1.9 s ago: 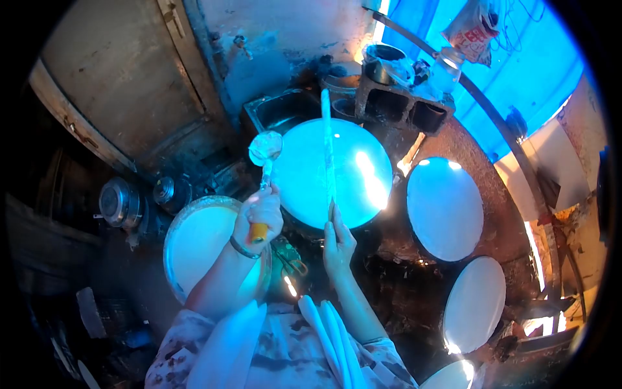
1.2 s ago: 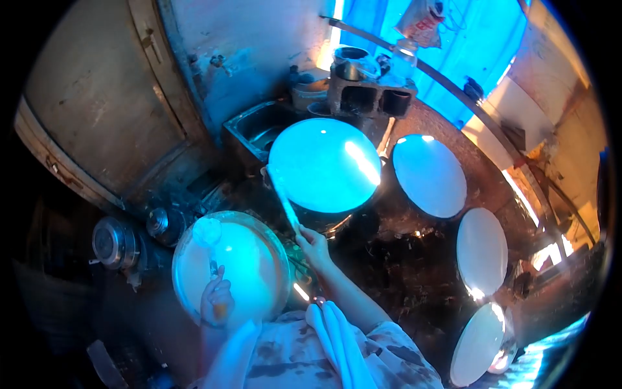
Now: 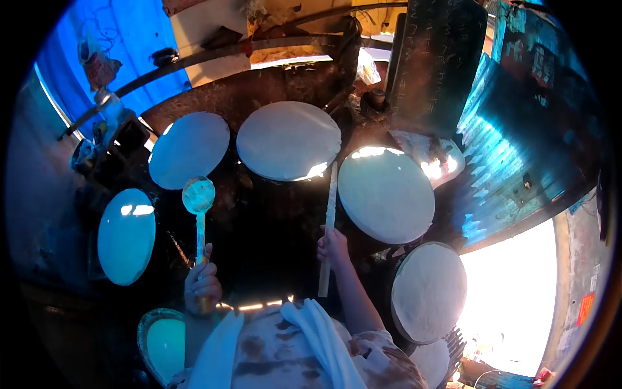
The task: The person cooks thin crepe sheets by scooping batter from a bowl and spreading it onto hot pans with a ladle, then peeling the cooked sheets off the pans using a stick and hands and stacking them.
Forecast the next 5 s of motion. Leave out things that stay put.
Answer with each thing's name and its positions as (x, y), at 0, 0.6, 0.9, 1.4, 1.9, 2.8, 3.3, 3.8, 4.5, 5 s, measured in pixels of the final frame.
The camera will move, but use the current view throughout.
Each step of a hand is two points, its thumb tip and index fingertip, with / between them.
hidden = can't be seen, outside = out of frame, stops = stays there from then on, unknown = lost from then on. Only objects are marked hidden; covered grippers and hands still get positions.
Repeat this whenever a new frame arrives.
metal ladle with yellow handle: (200, 236) (171, 244) (162, 238) (164, 211) (166, 205) (268, 205) (394, 245) (385, 257) (174, 285) (156, 226)
long flat wooden stick: (329, 229) (274, 242) (285, 197) (335, 157) (302, 101) (485, 288) (484, 378) (422, 362) (184, 301) (180, 251)
thin white crepe sheet: (289, 141) (289, 141) (289, 141) (289, 141) (276, 130) (397, 307) (428, 367) stops
left hand: (200, 262)/(212, 245) (172, 264)/(179, 248) (163, 261)/(170, 246) (168, 231)/(172, 214) (171, 224)/(177, 208) (259, 222)/(278, 214) (377, 254)/(394, 251) (371, 268)/(387, 262) (190, 307)/(195, 297) (158, 249)/(160, 235)
right hand: (331, 225)/(323, 226) (270, 245)/(266, 246) (282, 203)/(285, 212) (327, 156)/(327, 161) (295, 122)/(296, 128) (453, 332)/(450, 333) (469, 378)/(468, 380) (401, 374)/(402, 372) (214, 324)/(201, 308) (350, 126)/(356, 122)

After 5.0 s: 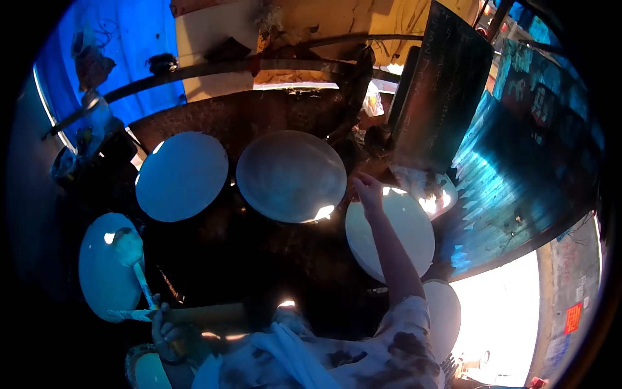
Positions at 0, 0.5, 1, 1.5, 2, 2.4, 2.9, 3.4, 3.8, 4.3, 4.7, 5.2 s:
metal ladle with yellow handle: (144, 286) (150, 201) (149, 198) (145, 218) (129, 257) (113, 252) (151, 207) (198, 169) (190, 176) (164, 223) (134, 308) (147, 357)
long flat wooden stick: (175, 315) (155, 223) (155, 221) (152, 240) (144, 276) (138, 275) (165, 239) (206, 200) (203, 205) (180, 251) (151, 332) (219, 267)
dark round greasing pad: (378, 137) (378, 137) (383, 147) (350, 164) (240, 134) (216, 188) (323, 236) (349, 157) (381, 133) (374, 147) stops
left hand: (149, 313)/(150, 296) (143, 223)/(146, 217) (147, 209)/(157, 193) (139, 236)/(148, 220) (130, 267)/(133, 259) (123, 268)/(124, 253) (148, 227)/(158, 213) (189, 187)/(201, 174) (186, 198)/(195, 185) (171, 241)/(174, 225) (152, 325)/(150, 312) (148, 362)/(151, 350)
right hand: (360, 176)/(364, 171) (371, 129)/(389, 126) (378, 140)/(390, 138) (343, 148)/(356, 142) (237, 136)/(235, 123) (216, 197)/(209, 185) (318, 228)/(335, 219) (352, 149)/(366, 142) (375, 135)/(388, 125) (309, 151)/(309, 148) (179, 343)/(179, 334) (229, 320)/(227, 318)

